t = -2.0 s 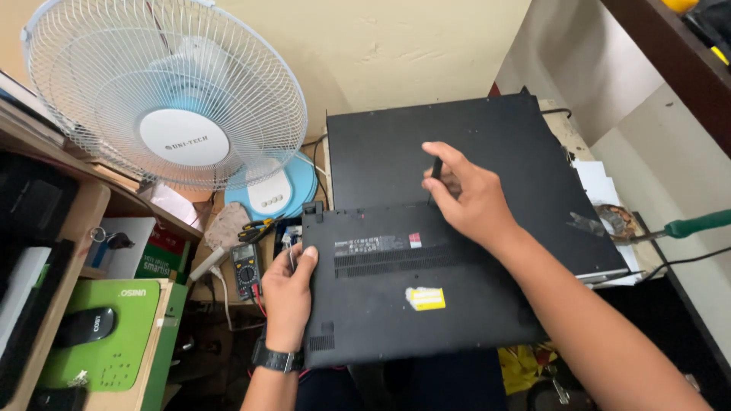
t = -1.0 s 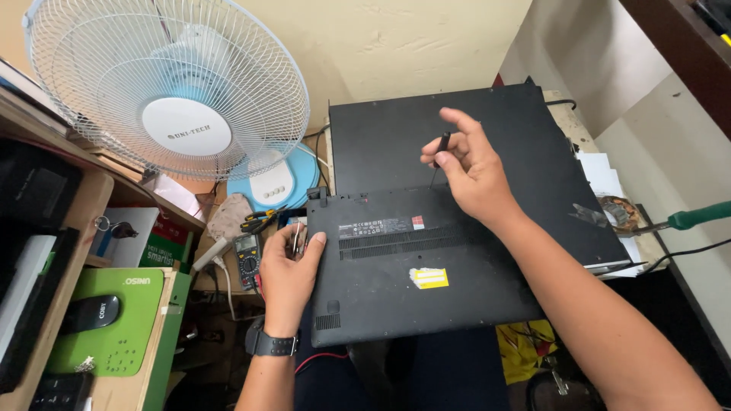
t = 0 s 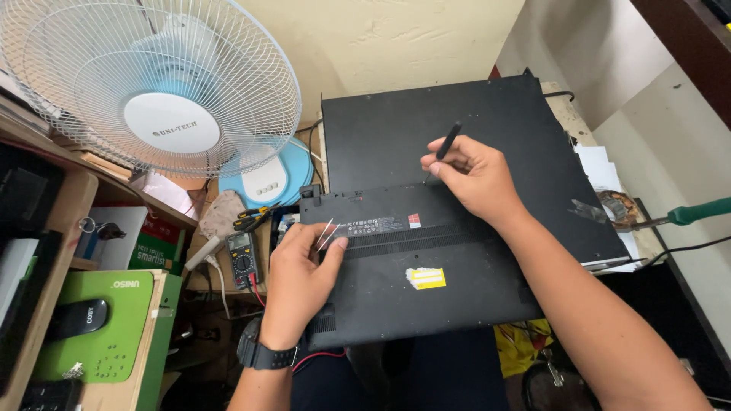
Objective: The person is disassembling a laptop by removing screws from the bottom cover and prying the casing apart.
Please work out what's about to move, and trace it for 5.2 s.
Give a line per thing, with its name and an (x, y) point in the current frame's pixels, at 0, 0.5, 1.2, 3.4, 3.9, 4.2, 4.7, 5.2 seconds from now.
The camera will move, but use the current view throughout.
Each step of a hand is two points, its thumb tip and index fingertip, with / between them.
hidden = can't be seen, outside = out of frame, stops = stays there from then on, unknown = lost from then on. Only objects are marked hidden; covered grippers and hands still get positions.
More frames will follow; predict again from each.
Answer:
black laptop: (418, 265) (418, 265) (418, 265) (418, 265) (418, 265) (418, 265) (418, 265) (407, 251)
black precision screwdriver: (444, 148) (466, 134) (471, 156) hidden hidden hidden (496, 154) (558, 274)
metal tweezers: (326, 235) (333, 189) (363, 193) (120, 318) (117, 317) (99, 319) (225, 281) (292, 249)
left hand: (340, 240)/(335, 228) (374, 184)/(374, 177) (399, 172)/(403, 169) (112, 335)/(115, 330) (115, 329)/(119, 322) (97, 330)/(102, 324) (240, 267)/(254, 261) (308, 243)/(314, 247)
right hand: (434, 168)/(429, 148) (444, 145)/(456, 130) (443, 157)/(463, 148) unknown

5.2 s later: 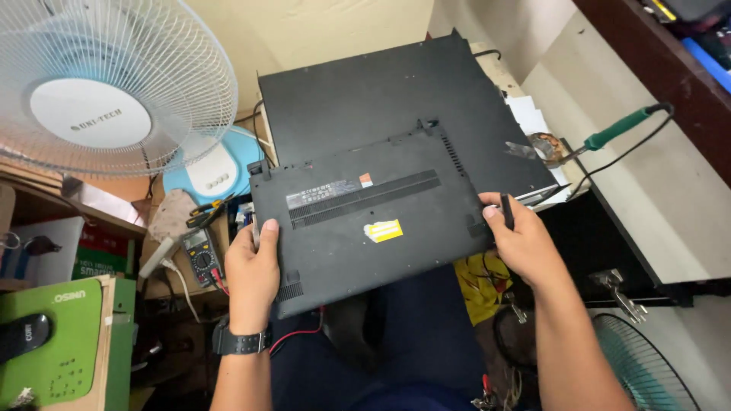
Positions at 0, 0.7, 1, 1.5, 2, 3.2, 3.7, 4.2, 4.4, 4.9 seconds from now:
black laptop: (370, 217) (329, 226) (329, 230) (343, 225) (368, 221) (367, 219) (356, 222) (362, 201) (369, 198) (374, 191)
black precision screwdriver: (507, 213) (493, 216) (480, 224) (488, 222) (502, 211) (505, 205) (507, 208) (492, 183) (475, 173) (471, 167)
metal tweezers: (255, 232) hidden hidden hidden hidden hidden hidden hidden hidden (252, 208)
left hand: (270, 223)/(277, 228) (217, 275)/(208, 260) (215, 290)/(201, 269) (226, 278)/(212, 258) (244, 279)/(223, 252) (236, 266)/(225, 244) (233, 260)/(226, 239) (254, 213)/(251, 212) (261, 204)/(261, 212) (267, 197)/(257, 230)
right hand: (489, 208)/(476, 203) (467, 207)/(445, 205) (451, 219)/(444, 203) (461, 215)/(454, 202) (483, 203)/(476, 215) (484, 196)/(474, 194) (481, 199)/(469, 200) (464, 182)/(473, 180) (465, 178)/(473, 176) (453, 174)/(468, 179)

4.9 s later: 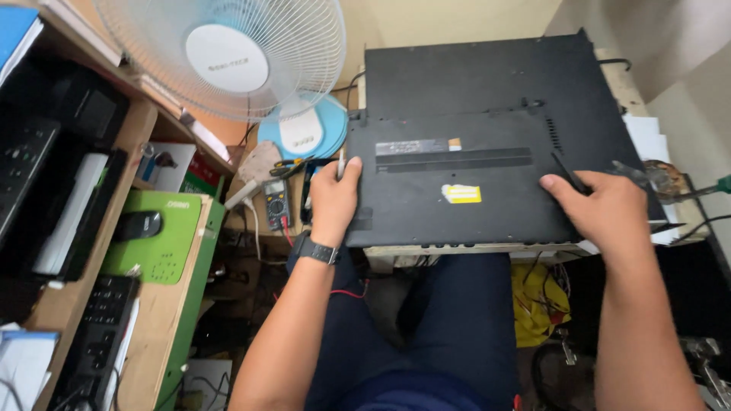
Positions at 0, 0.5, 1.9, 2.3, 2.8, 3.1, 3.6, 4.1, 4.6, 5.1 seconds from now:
black precision screwdriver: (570, 176) (571, 175) (304, 272) (289, 215) (322, 183) hidden hidden hidden hidden hidden
metal tweezers: (340, 167) (346, 161) (297, 281) (284, 222) (318, 183) (323, 187) (325, 185) hidden hidden hidden
left hand: (356, 160)/(340, 187) (358, 157)/(363, 176) (295, 260)/(311, 254) (294, 219)/(300, 234) (329, 187)/(324, 197) (329, 187)/(324, 194) (320, 196)/(323, 197) (327, 204)/(329, 197) (359, 243)/(347, 216) (358, 239)/(345, 212)
right hand: (548, 178)/(561, 188) (549, 174)/(573, 175) (304, 282)/(293, 280) (342, 286)/(321, 279) (543, 189)/(546, 171) (532, 188)/(536, 174) (522, 187)/(527, 177) (517, 184)/(512, 174) (382, 239)/(373, 230) (385, 238)/(376, 228)

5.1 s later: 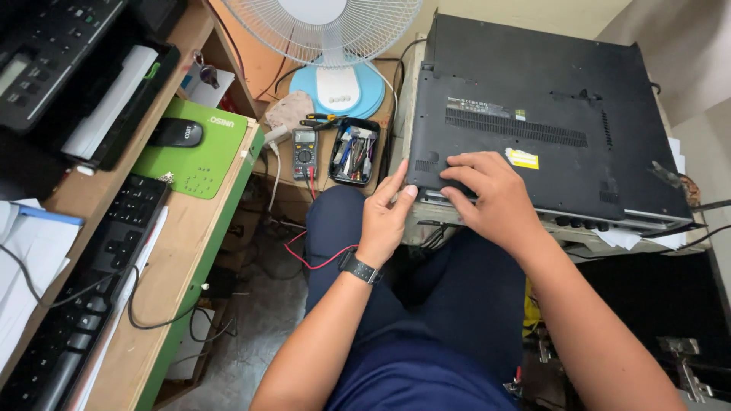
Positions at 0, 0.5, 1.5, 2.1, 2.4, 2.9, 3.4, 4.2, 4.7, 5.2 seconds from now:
black laptop: (516, 142) (515, 142) (519, 144) (521, 149) (524, 147) (519, 146) (513, 145) (501, 137) stops
left hand: (412, 188)/(402, 161) (408, 188)/(403, 164) (490, 204)/(497, 175) (574, 214)/(581, 183) (589, 221)/(606, 188) (605, 222)/(632, 206) (605, 227)/(624, 206) (631, 169)/(618, 171) (556, 120)/(556, 103) (569, 109)/(560, 104)
right hand: (449, 186)/(444, 174) (448, 187)/(443, 174) (634, 219)/(634, 210) (601, 221)/(606, 212) (599, 222)/(603, 213) (592, 222)/(596, 217) (590, 221)/(593, 221) (599, 213)/(601, 210) (597, 213)/(607, 212) (573, 211)/(612, 212)

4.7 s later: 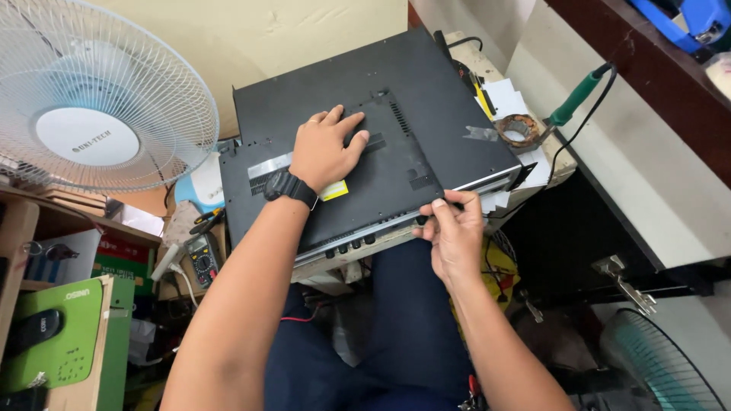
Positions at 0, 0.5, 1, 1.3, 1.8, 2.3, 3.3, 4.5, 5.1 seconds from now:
black laptop: (329, 174) (327, 175) (328, 175) (324, 174) (335, 172) (330, 171) (344, 196) (367, 194) (364, 196)
left hand: (363, 134)/(361, 117) (361, 124)/(363, 117) (348, 100)/(352, 101) (337, 94)/(346, 98) (201, 192)/(199, 170) (236, 224)/(239, 211) (294, 274)/(288, 240) (321, 278)/(313, 262) (320, 281)/(316, 268)
right hand: (436, 200)/(446, 194) (408, 213)/(445, 194) (390, 219)/(451, 195) (389, 218)/(450, 194) (401, 216)/(451, 194) (424, 194)/(472, 185) (435, 170)/(437, 172) (438, 153)/(466, 146) (433, 161)/(435, 163)

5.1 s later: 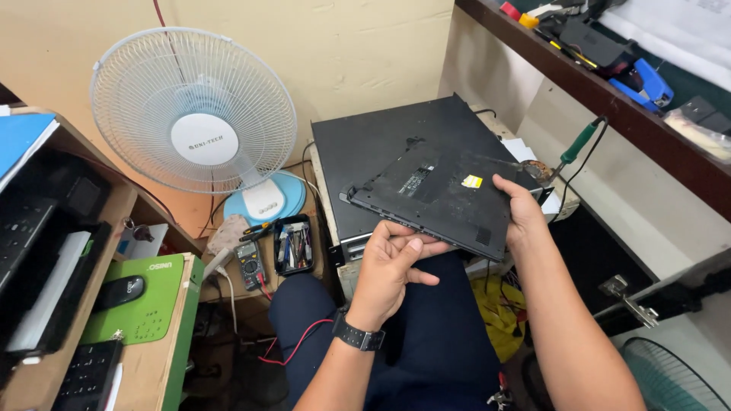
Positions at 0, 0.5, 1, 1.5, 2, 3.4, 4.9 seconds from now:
black laptop: (440, 192) (440, 194) (453, 185) (437, 149) (406, 94) (400, 146) (390, 121)
left hand: (417, 242)/(411, 235) (416, 243)/(409, 239) (444, 232)/(436, 224) (348, 209)/(377, 216) (334, 87)/(348, 101) (353, 120)/(380, 122) (308, 186)/(291, 164)
right hand: (487, 175)/(484, 181) (483, 174)/(478, 181) (495, 169)/(481, 178) (493, 154)/(489, 136) (417, 165)/(438, 121) (428, 175)/(433, 144) (444, 140)/(443, 115)

